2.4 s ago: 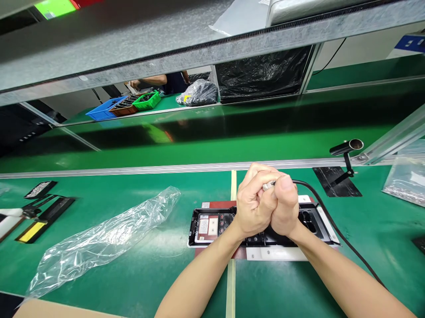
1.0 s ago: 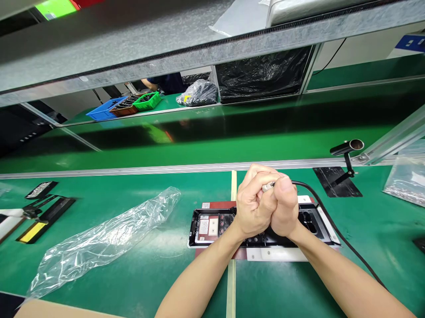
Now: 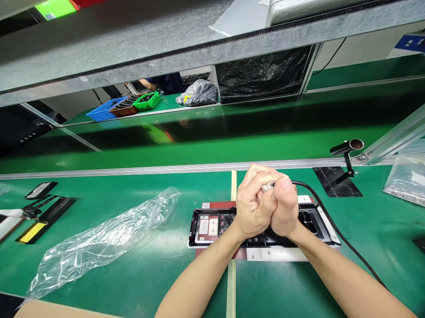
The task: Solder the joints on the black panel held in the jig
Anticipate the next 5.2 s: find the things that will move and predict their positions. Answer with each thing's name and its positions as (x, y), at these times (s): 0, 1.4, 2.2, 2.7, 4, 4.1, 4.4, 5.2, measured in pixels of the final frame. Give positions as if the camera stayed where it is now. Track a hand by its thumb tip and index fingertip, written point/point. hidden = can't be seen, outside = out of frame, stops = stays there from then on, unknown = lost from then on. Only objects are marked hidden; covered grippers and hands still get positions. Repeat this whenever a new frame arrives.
soldering iron with yellow handle: (269, 188) (269, 189) (281, 189) (283, 191) (288, 193) stops
left hand: (279, 191)/(291, 184) (278, 191)/(289, 185) (275, 185)/(285, 147) (240, 204)/(242, 195) (250, 209)/(245, 200) stops
right hand: (277, 177)/(259, 196) (276, 176)/(258, 196) (288, 168)/(279, 196) (289, 163)/(287, 195) (302, 160)/(297, 197) (302, 160)/(297, 197) (300, 162)/(296, 199) (298, 164)/(296, 201)

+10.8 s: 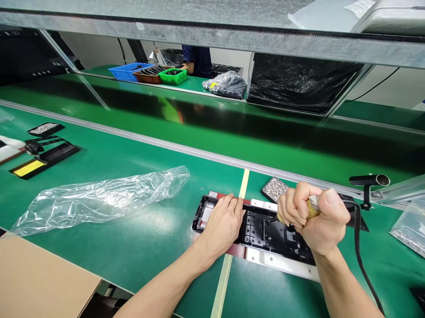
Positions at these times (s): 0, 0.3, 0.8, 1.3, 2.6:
soldering iron with yellow handle: (307, 208) (313, 211) (401, 217) outside (409, 188)
left hand: (243, 211)/(244, 200) (243, 210)/(243, 200) (242, 211)/(242, 200) (235, 213)/(241, 199) (232, 219)/(238, 206)
right hand: (321, 186)/(307, 219) (323, 193)/(315, 224) unknown

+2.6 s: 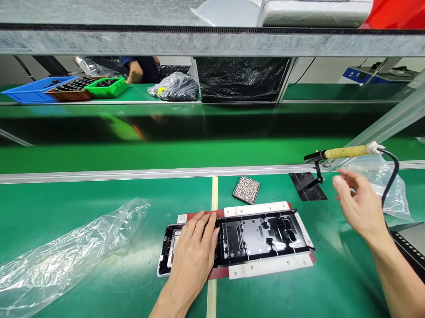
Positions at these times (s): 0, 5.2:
left hand: (215, 230)/(217, 214) outside
right hand: (329, 188)/(327, 181) outside

